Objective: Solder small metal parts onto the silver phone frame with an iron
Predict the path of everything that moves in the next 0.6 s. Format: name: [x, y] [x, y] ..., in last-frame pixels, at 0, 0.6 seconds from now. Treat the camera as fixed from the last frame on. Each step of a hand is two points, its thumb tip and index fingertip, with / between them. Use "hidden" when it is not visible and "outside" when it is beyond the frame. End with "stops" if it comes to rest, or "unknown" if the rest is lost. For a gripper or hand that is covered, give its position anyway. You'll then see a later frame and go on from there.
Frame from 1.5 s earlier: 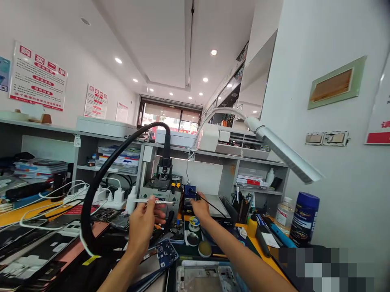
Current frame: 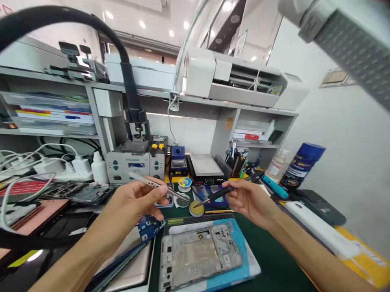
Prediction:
silver tweezers with holes: [158, 187] [176, 197]
black-handled soldering iron: [218, 194] [233, 203]
left hand: [173, 186]/[165, 190] [191, 198]/[180, 203]
right hand: [224, 177]/[222, 184] [231, 188]/[228, 201]

